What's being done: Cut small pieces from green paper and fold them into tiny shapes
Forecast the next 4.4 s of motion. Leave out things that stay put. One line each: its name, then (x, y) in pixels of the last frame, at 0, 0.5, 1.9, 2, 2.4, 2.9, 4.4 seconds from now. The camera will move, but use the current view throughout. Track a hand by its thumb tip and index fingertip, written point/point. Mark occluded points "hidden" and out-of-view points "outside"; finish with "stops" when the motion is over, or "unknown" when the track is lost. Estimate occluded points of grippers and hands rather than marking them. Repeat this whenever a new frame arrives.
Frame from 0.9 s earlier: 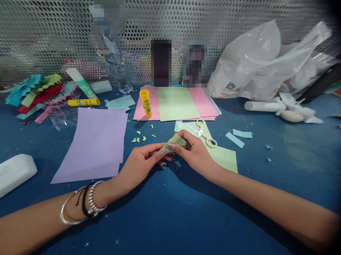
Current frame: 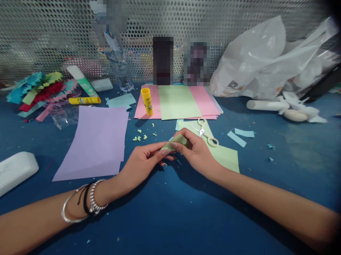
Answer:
white-handled scissors: (203, 133) (203, 133) (203, 133) (205, 133) (207, 134) hidden (196, 154)
folded green paper: (175, 142) (175, 144) (164, 143) stops
left hand: (169, 150)/(175, 142) (170, 151)/(173, 145) (166, 150)/(168, 159) (165, 150)/(167, 158) (166, 149)/(168, 157) (166, 148)/(168, 156) (166, 148)/(166, 159)
right hand: (173, 142)/(174, 143) (176, 143)/(175, 144) (210, 135)/(200, 124) (214, 140)/(201, 130) (217, 137)/(205, 133) unknown

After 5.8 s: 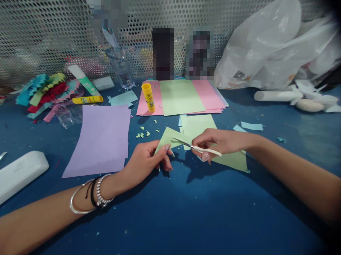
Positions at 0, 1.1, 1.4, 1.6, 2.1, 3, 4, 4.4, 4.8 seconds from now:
white-handled scissors: (196, 148) (198, 148) (196, 148) (192, 150) (189, 150) (189, 147) (197, 128) stops
folded green paper: (170, 140) (169, 137) (171, 140) (174, 142) (174, 143) (174, 144) (170, 163) (180, 171) (175, 168)
left hand: (170, 146)/(171, 157) (168, 142)/(168, 156) (171, 145)/(170, 159) (172, 147)/(171, 161) (172, 148)/(172, 162) (173, 148)/(172, 162) (167, 142)/(178, 154) (165, 139)/(175, 146) (165, 140)/(172, 146)
right hand: (201, 160)/(206, 160) (203, 160)/(208, 159) (199, 161)/(202, 160) (194, 162)/(194, 162) (191, 162)/(194, 161) (192, 160)/(198, 160) (176, 152)/(172, 137) (178, 182)/(179, 163) (174, 175)/(177, 167)

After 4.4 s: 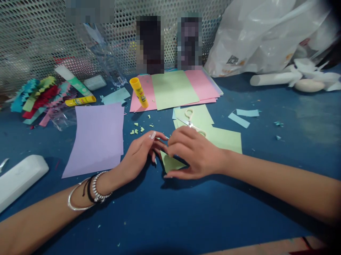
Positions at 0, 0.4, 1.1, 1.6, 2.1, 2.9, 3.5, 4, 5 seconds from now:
folded green paper: (172, 163) (168, 160) (169, 146) (161, 139) (165, 142) (166, 142) (166, 141) (162, 146) (167, 146)
left hand: (156, 133)/(167, 139) (156, 134)/(164, 140) (166, 141)/(162, 146) (157, 135)/(157, 130) (164, 146)/(170, 136) (164, 144)/(172, 139) (162, 141)/(169, 139) (161, 137)/(162, 139) (166, 147)/(168, 143)
right hand: (169, 173)/(170, 156) (167, 167)/(171, 159) (177, 133)/(176, 136) (179, 144)/(161, 139) (171, 139)/(177, 141) (171, 138)/(174, 135) (173, 137)/(177, 138) (171, 157)/(165, 144) (172, 154)/(171, 153)

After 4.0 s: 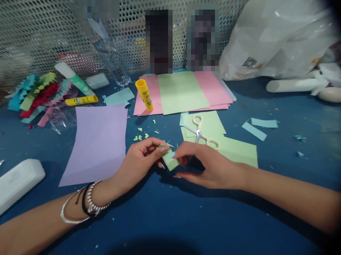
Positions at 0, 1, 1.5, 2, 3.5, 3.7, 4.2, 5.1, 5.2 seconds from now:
folded green paper: (170, 159) (176, 161) (176, 154) (176, 155) (181, 176) (180, 171) (179, 168) (177, 174) (177, 174)
left hand: (169, 149)/(170, 151) (174, 161)/(176, 155) (173, 159)/(177, 154) (175, 162)/(179, 158) (174, 173)/(169, 183) (171, 172)/(167, 183) (169, 173)/(168, 183) (169, 173)/(169, 185) (169, 172)/(171, 184)
right hand: (180, 173)/(174, 159) (182, 171)/(180, 169) (180, 159)/(185, 153) (181, 158)/(183, 152) (183, 179)/(190, 175) (179, 184)/(191, 179) (179, 177)/(191, 179) (176, 184)/(179, 189) (174, 181)/(176, 188)

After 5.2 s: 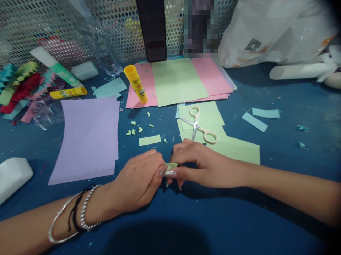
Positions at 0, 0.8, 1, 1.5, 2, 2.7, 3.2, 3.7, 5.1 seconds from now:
white-handled scissors: (197, 127) (197, 127) (197, 127) (197, 127) (197, 127) (197, 127) (197, 127) (197, 127) (198, 139)
folded green paper: (171, 169) (168, 171) (170, 171) (170, 171) (169, 165) (177, 165) (175, 159) (170, 166) (164, 146)
left hand: (163, 168)/(165, 181) (160, 165)/(158, 179) (161, 167)/(157, 181) (163, 167)/(166, 180) (161, 160)/(154, 176) (167, 173)/(166, 181) (168, 168)/(172, 163) (171, 166)/(163, 160) (169, 157)/(170, 133)
right hand: (168, 177)/(170, 184) (171, 163)/(175, 180) (172, 186)/(175, 184) (173, 173)/(175, 186) (176, 176)/(194, 185) (187, 170)/(201, 180) (183, 157)/(191, 166) (179, 164)/(186, 172) (213, 143)/(201, 137)

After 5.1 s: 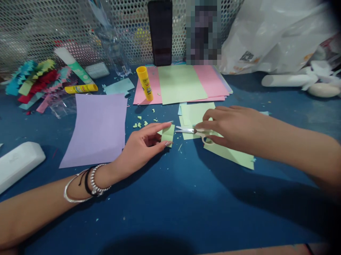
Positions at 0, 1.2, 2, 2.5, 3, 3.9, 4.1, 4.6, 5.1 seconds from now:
white-handled scissors: (197, 132) (195, 145) (193, 145) (192, 146) (191, 143) (196, 138) (195, 138) (193, 143) (195, 144)
folded green paper: (168, 135) (171, 138) (174, 139) (174, 140) (172, 136) (168, 140) (170, 140) (161, 138) (166, 145)
left hand: (172, 143)/(173, 124) (174, 146)/(177, 126) (176, 149)/(180, 129) (176, 149)/(180, 129) (175, 140)/(175, 124) (174, 143)/(166, 132) (172, 138)/(166, 131) (167, 128)/(163, 132) (170, 136)/(165, 137)
right hand: (211, 135)/(200, 131) (203, 165)/(199, 158) (196, 163)/(197, 158) (196, 164)/(194, 159) (195, 159)/(192, 155) (193, 155)/(173, 136) (193, 154)/(172, 135) (192, 160)/(171, 140) (194, 161)/(174, 146)

